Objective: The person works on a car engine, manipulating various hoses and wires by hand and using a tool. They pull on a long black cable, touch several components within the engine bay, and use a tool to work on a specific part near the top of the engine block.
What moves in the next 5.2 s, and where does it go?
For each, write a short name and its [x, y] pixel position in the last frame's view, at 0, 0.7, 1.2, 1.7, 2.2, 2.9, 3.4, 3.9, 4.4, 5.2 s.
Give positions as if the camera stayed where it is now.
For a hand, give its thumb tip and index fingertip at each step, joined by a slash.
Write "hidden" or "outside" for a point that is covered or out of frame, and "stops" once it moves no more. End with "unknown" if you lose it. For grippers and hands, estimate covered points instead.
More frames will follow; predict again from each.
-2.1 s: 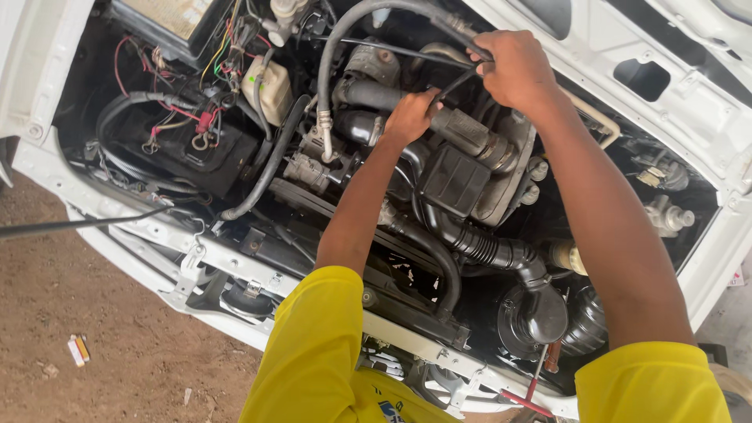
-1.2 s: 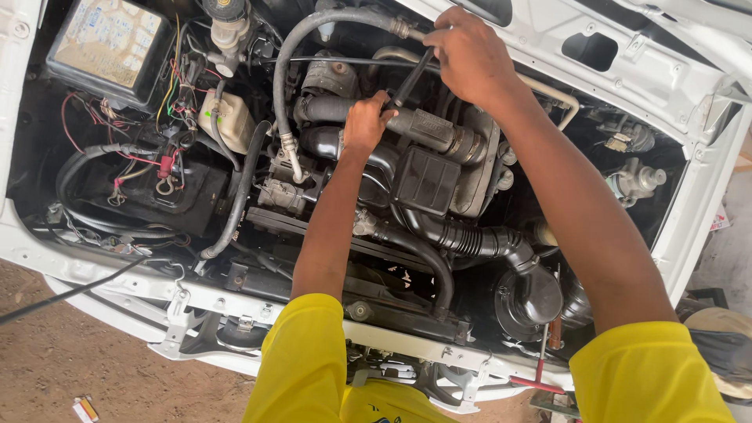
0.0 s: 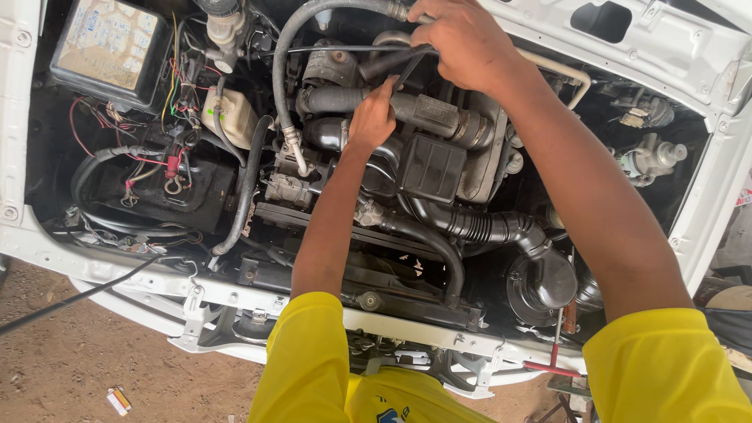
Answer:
black T-handle socket wrench: [414, 63] [414, 66] [413, 65] [408, 72] [406, 61] [391, 70] [392, 67] [403, 68] [401, 63] [396, 73]
left hand: [386, 106]/[396, 81] [395, 104]/[386, 90] [394, 101]/[388, 97] [392, 104]/[388, 97] [386, 102]/[385, 97] [382, 109]/[381, 104] stops
right hand: [434, 52]/[417, 42] [428, 28]/[456, 34] [440, 44]/[424, 43] [424, 62]/[429, 50] [414, 50]/[431, 26] [404, 65]/[422, 29] [413, 48]/[432, 54] [410, 29]/[424, 39] [403, 33]/[427, 36] [405, 56]/[423, 34]

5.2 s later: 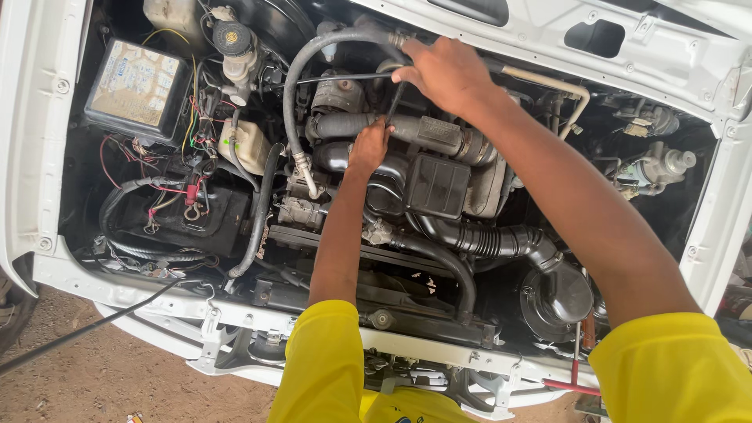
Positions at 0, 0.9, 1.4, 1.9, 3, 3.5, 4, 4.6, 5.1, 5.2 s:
black T-handle socket wrench: [398, 94] [410, 90] [406, 88] [406, 73] [401, 83] [401, 81] [486, 190] [501, 214] [491, 211] [488, 209]
left hand: [391, 127]/[385, 125] [391, 129]/[387, 124] [394, 121]/[387, 115] [394, 113]/[388, 109] [393, 116]/[387, 117] [394, 105]/[386, 100] [463, 199]/[451, 192] [466, 217]/[469, 213] [462, 221]/[464, 213] [459, 220]/[464, 210]
right hand: [404, 78]/[420, 57] [431, 74]/[394, 32] [404, 63]/[407, 55] [408, 59]/[430, 60] [409, 63]/[408, 62] [403, 45]/[425, 59] [495, 200]/[507, 173] [523, 221]/[532, 219] [515, 212]/[526, 207] [514, 210]/[523, 205]

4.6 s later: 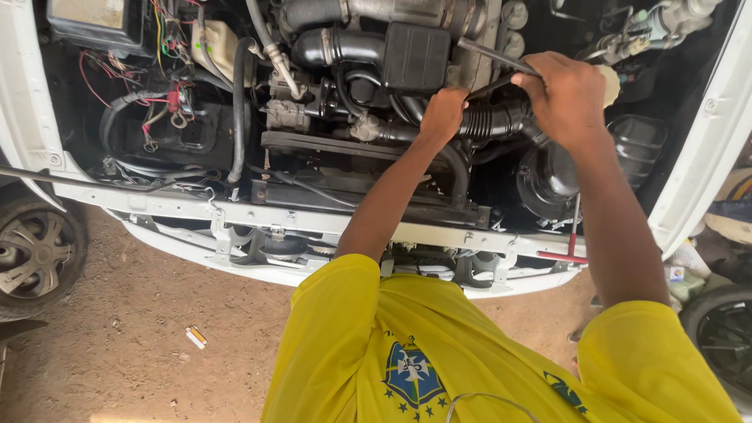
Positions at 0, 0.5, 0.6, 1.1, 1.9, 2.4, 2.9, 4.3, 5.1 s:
black T-handle socket wrench: [498, 83] [486, 82] [483, 80] [471, 68] [480, 59] [476, 58] [462, 58] [475, 64] [480, 58]
left hand: [465, 100]/[468, 95] [460, 104]/[463, 95] [457, 104]/[462, 92] [461, 95]/[457, 87] [467, 86]/[459, 83] [469, 81]/[457, 71] [461, 82]/[454, 75] [465, 89]/[458, 78] [465, 90]/[458, 80]
right hand: [514, 76]/[525, 73] [506, 69]/[519, 62] [504, 66]/[516, 59] [487, 59]/[491, 52] [489, 45]/[514, 39] [497, 52]/[513, 37] [508, 40]/[465, 13] [502, 59]/[490, 41] [516, 39]/[475, 8]

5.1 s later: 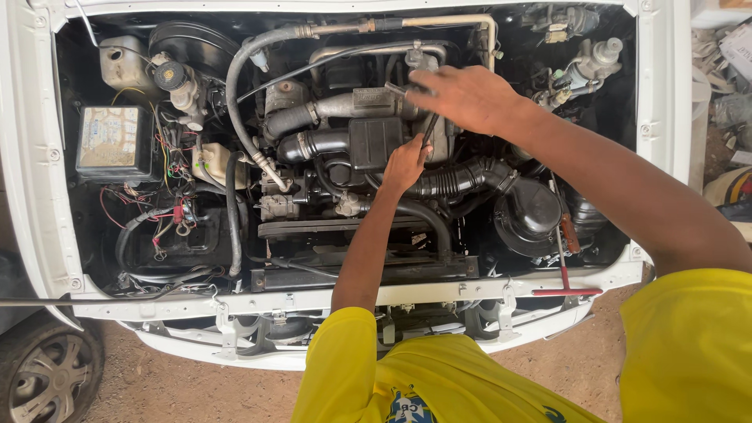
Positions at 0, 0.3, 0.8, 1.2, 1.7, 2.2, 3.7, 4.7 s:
right hand: [451, 104]/[411, 90] [440, 121]/[456, 102] [432, 123]/[472, 119] [414, 118]/[447, 114] [435, 99]/[435, 88] [432, 105]/[435, 94] [435, 122]/[446, 98] [424, 108]/[425, 74]

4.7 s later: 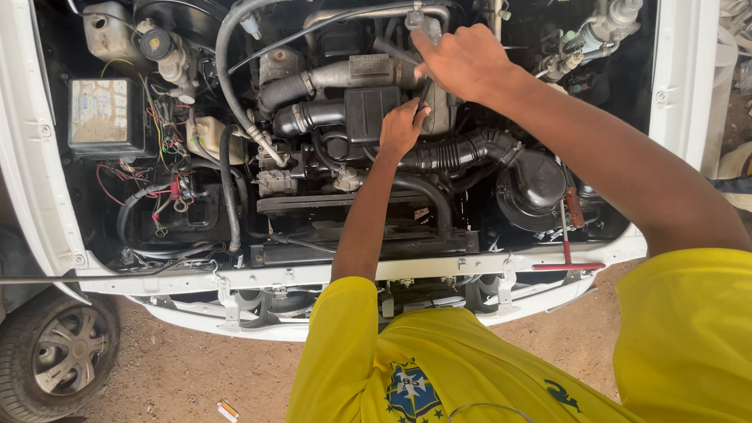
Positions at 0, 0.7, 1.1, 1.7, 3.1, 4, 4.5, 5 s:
black T-handle socket wrench: [425, 87] [423, 92] [426, 90] [422, 95] [429, 104] [444, 74] [437, 76] [433, 86]
left hand: [430, 110]/[419, 103] [429, 111]/[424, 111] [430, 113]/[424, 114] [429, 112]/[421, 110] [431, 118]/[427, 105] [444, 99]/[436, 92] [441, 97]/[432, 90] [438, 102]/[428, 93]
right hand: [426, 74]/[428, 35] [432, 81]/[418, 74] [447, 72]/[431, 65] [421, 90]/[442, 64] [414, 84]/[443, 99] [435, 49]/[455, 45] [426, 58]/[442, 54] [430, 74]/[424, 57]

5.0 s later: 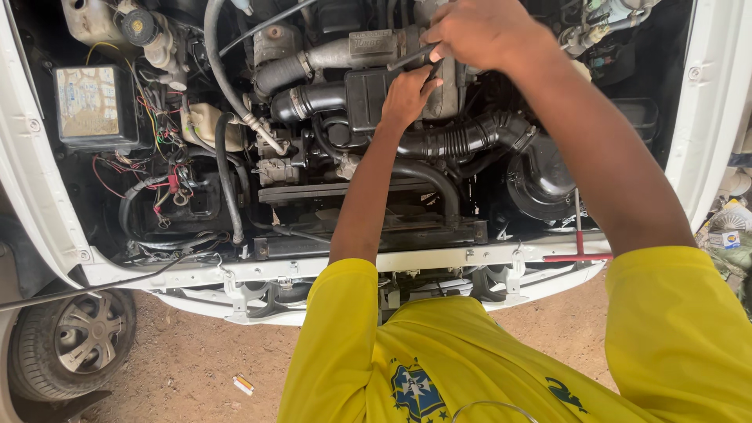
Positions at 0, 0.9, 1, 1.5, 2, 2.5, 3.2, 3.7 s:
black T-handle socket wrench: [436, 66] [439, 51] [437, 51] [434, 54] [438, 60] [443, 57] [431, 66] [439, 58]
right hand: [431, 56]/[425, 36] [461, 43]/[438, 21] [453, 49]/[446, 20] [453, 46]/[439, 28] [441, 50]/[461, 26] [437, 39]/[461, 13] [427, 59]/[457, 24] [423, 36]/[469, 63]

